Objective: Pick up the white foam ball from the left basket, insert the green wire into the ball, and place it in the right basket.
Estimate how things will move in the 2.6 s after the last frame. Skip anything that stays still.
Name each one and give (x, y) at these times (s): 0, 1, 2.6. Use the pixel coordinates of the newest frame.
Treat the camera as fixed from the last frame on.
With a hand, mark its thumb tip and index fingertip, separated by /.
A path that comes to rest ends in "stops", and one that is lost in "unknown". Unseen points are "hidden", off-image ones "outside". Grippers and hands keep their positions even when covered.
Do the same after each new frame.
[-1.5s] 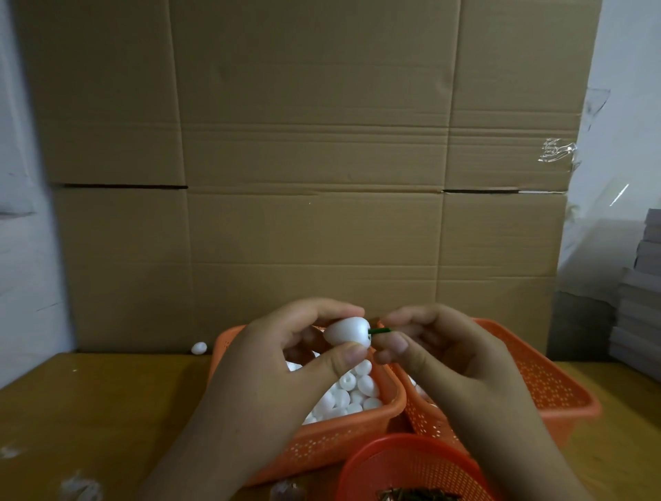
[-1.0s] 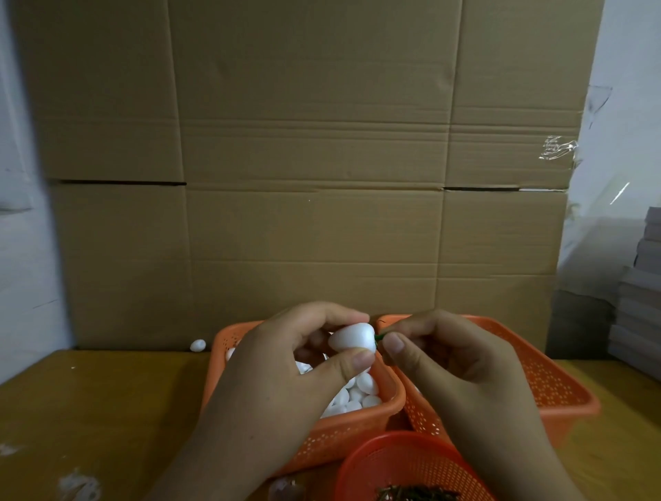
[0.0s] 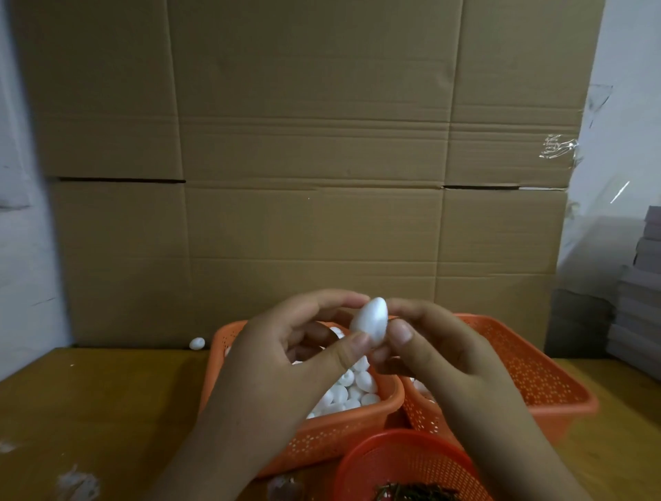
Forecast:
white egg-shaped foam ball: (370, 321) (395, 326) hidden
left hand: (384, 339)/(383, 305) (381, 347)/(392, 358) unknown
right hand: (389, 327)/(365, 316) (402, 333)/(386, 322) unknown

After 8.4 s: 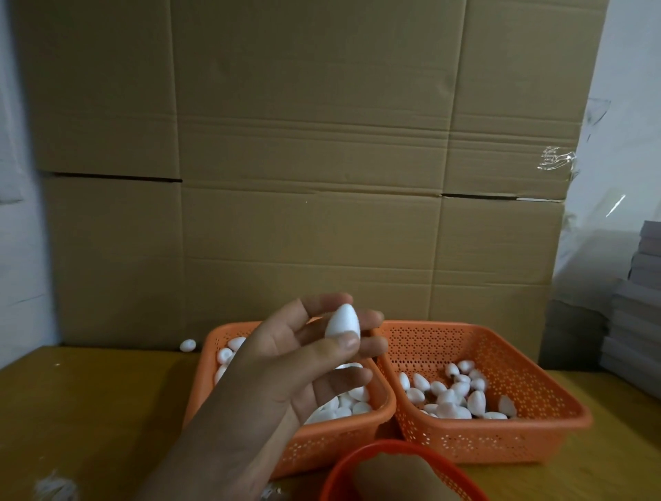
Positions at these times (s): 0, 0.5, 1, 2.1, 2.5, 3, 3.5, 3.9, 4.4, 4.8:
white egg-shaped foam ball: hidden hidden hidden hidden (329, 311) (350, 336) (352, 333) (354, 336) (356, 339) (355, 342)
short green wire: hidden hidden hidden hidden (376, 324) (380, 340) (386, 337) (383, 342) (385, 345) (382, 348)

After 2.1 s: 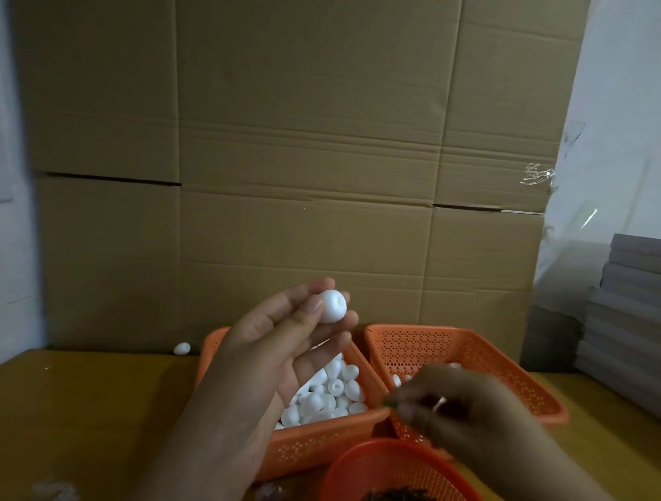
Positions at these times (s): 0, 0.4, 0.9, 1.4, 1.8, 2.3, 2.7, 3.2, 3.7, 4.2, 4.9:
white egg-shaped foam ball: hidden (346, 314) (365, 337) (365, 334) (367, 337) (370, 340) (368, 342) (358, 339) (386, 344) (397, 329) (408, 337)
short green wire: hidden (388, 326) (391, 340) (396, 338) (393, 342) (394, 345) (391, 348) (380, 358) (386, 375) hidden hidden

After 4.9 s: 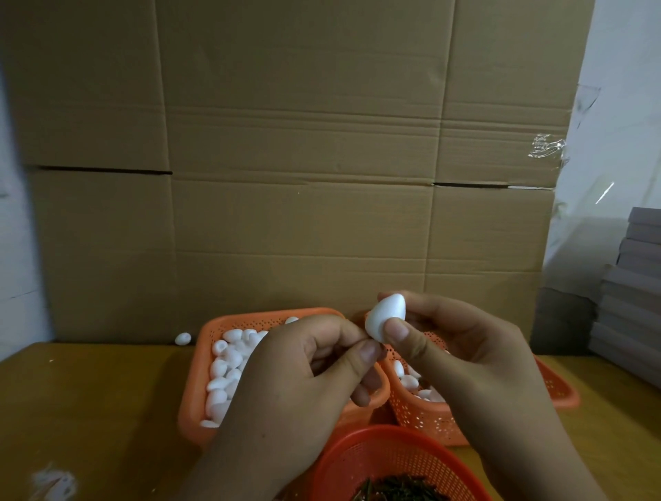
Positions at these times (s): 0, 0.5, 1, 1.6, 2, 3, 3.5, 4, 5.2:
left hand: (381, 341)/(391, 360) (371, 337)/(379, 349) (369, 343)/(381, 360) (372, 348)/(382, 364) (371, 350)/(383, 367) unknown
right hand: (395, 340)/(383, 293) (396, 335)/(382, 290) (394, 336)/(380, 291) (396, 341)/(376, 298) (394, 337)/(371, 321) unknown

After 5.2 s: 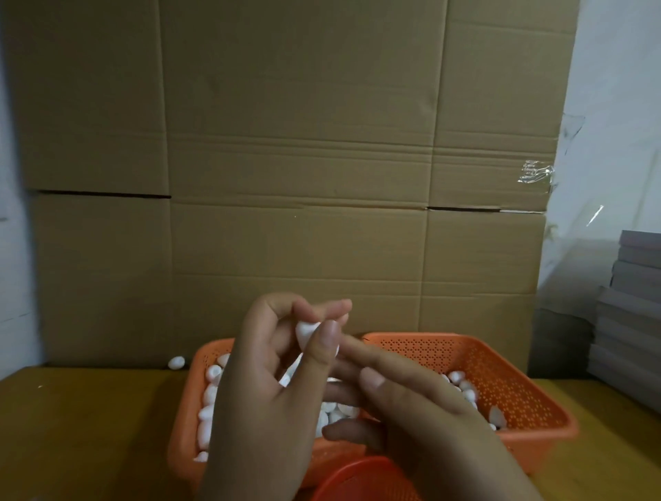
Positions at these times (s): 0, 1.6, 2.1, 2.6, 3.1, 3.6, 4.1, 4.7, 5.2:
white egg-shaped foam ball: (314, 338) (322, 336) (337, 342) (338, 342) (343, 335) (346, 339) (394, 360) (368, 393) (360, 391)
left hand: (346, 328)/(325, 326) (354, 329)/(331, 320) (355, 351)/(360, 335) (366, 338)/(359, 331) (362, 347)/(348, 330) (353, 360)/(361, 336) (345, 368)/(340, 319) (386, 413)/(391, 368) unknown
right hand: (362, 388)/(316, 342) (363, 369)/(351, 336) (386, 367)/(353, 313) (378, 365)/(340, 329) (376, 359)/(366, 318) (357, 338)/(347, 314) (384, 363)/(386, 359) (357, 391)/(371, 413) unknown

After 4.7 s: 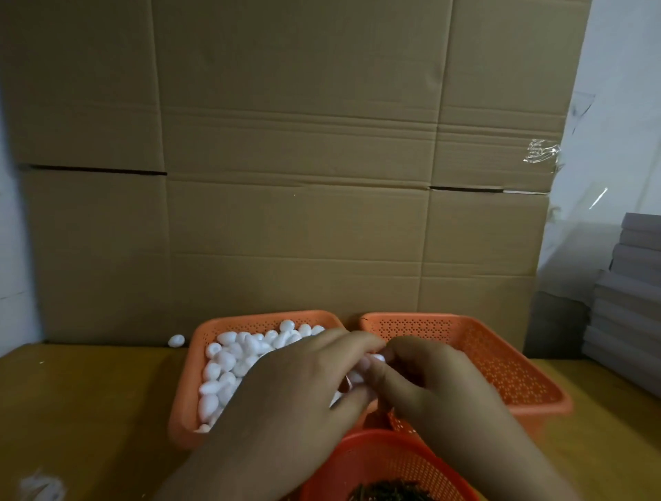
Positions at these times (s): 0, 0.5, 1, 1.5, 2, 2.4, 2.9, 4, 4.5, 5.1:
white egg-shaped foam ball: (369, 367) (361, 365) (352, 363) (344, 361) (335, 360) (330, 325) (342, 332) (342, 333) (339, 335) (352, 311)
short green wire: hidden hidden hidden (372, 348) (371, 343) (358, 331) (359, 334) (357, 335) (355, 339) (374, 326)

